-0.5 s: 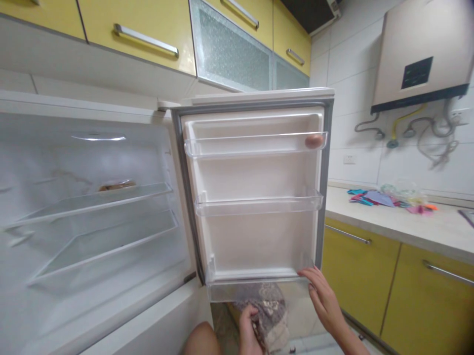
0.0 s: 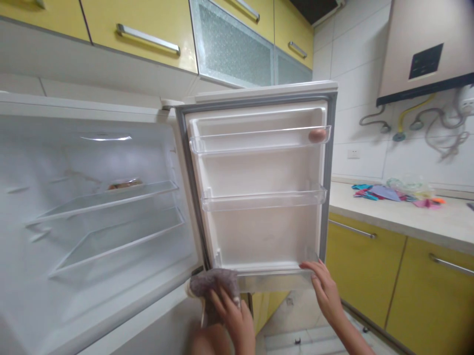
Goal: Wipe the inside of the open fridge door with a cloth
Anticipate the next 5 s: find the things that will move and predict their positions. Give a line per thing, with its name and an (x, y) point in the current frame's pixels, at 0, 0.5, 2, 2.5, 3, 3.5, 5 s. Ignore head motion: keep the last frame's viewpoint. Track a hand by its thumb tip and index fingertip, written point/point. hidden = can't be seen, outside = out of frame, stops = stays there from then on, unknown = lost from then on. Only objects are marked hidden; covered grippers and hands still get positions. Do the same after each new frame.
brown patterned cloth: (215, 291) (286, 296) (219, 285) (245, 280) (281, 274) (231, 273) (250, 273)
left hand: (235, 303)/(218, 286) (291, 313)/(306, 299) (228, 293)/(218, 281) (258, 285)/(262, 273) (311, 288)/(306, 271) (239, 285)/(239, 267) (250, 274)/(250, 272)
right hand: (312, 277)/(303, 267) (315, 276)/(304, 268) (286, 318)/(279, 312) (318, 279)/(309, 268) (325, 292)/(316, 262) (322, 293)/(313, 266) (321, 298)/(309, 272)

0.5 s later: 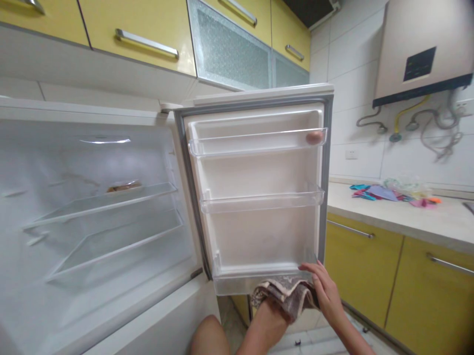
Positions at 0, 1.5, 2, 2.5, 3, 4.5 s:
brown patterned cloth: (285, 297) (218, 286) (244, 281) (280, 275) (230, 274) (249, 274)
left hand: (290, 313)/(305, 299) (228, 294)/(217, 282) (257, 286)/(261, 274) (310, 288)/(305, 271) (239, 286)/(238, 268) (249, 274)/(250, 273)
right hand: (313, 277)/(302, 269) (285, 318)/(278, 313) (316, 279)/(308, 268) (324, 292)/(315, 263) (321, 293)/(311, 266) (320, 298)/(308, 272)

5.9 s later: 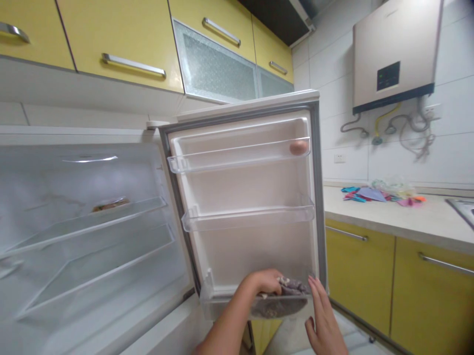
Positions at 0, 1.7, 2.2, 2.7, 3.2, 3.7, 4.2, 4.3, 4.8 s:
brown patterned cloth: (282, 297) hidden hidden (246, 323) (267, 324) (321, 284) (266, 240) (246, 240) (258, 240)
left hand: (292, 287)/(288, 284) (272, 322)/(277, 323) (206, 305)/(210, 296) (209, 305)/(216, 298) (213, 305)/(216, 303) (212, 316)/(217, 301) (213, 318)/(218, 302) (213, 319)/(218, 303) (208, 323)/(215, 306)

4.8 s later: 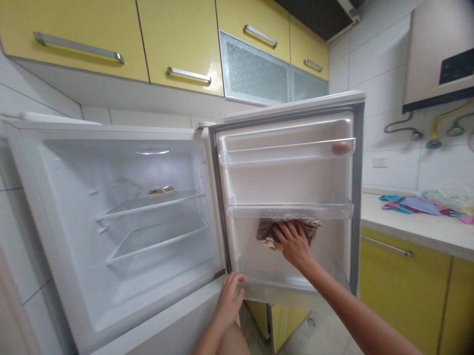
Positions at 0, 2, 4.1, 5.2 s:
brown patterned cloth: (287, 233) (317, 261) (346, 229) (246, 216)
left hand: (242, 294)/(246, 283) (241, 294)/(247, 282) (242, 211)/(243, 202) (225, 195)/(234, 193)
right hand: (287, 243)/(275, 229) (325, 243)/(321, 238) (342, 218)/(342, 214) (246, 233)/(236, 218)

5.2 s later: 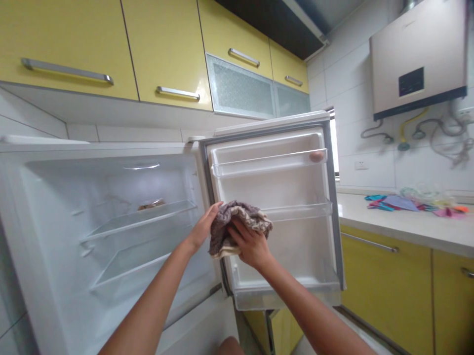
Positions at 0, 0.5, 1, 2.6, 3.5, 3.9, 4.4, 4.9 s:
brown patterned cloth: (238, 226) (324, 208) (340, 221) (274, 234) (294, 201) (247, 208) (250, 210) (266, 207)
left hand: (217, 207)/(226, 203) (229, 222)/(232, 212) (230, 227)/(232, 211) (231, 226)/(232, 212) (232, 227)/(232, 212) (232, 228)/(223, 207) (235, 228)/(226, 205) (233, 218)/(227, 209)
right hand: (240, 242)/(229, 228) (303, 222)/(310, 206) (321, 215)/(322, 217) (278, 222)/(274, 219) (280, 206)/(279, 205) (230, 210)/(235, 209) (241, 211)/(245, 214) (262, 210)/(263, 212)

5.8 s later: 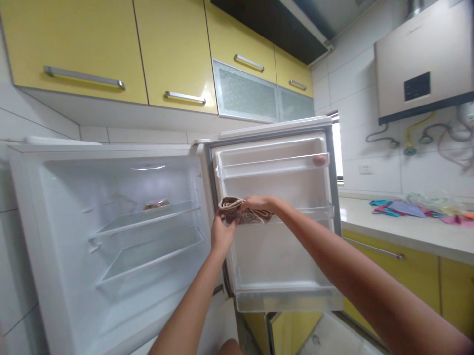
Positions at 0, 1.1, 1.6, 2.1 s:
brown patterned cloth: (243, 211) (297, 202) (242, 209) (281, 204)
left hand: (237, 218)/(226, 207) (236, 219)/(234, 219) (237, 219)/(227, 206) (236, 219)/(234, 214)
right hand: (239, 212)/(241, 215) (297, 207)/(297, 205) (244, 215)/(242, 212) (283, 209)/(281, 206)

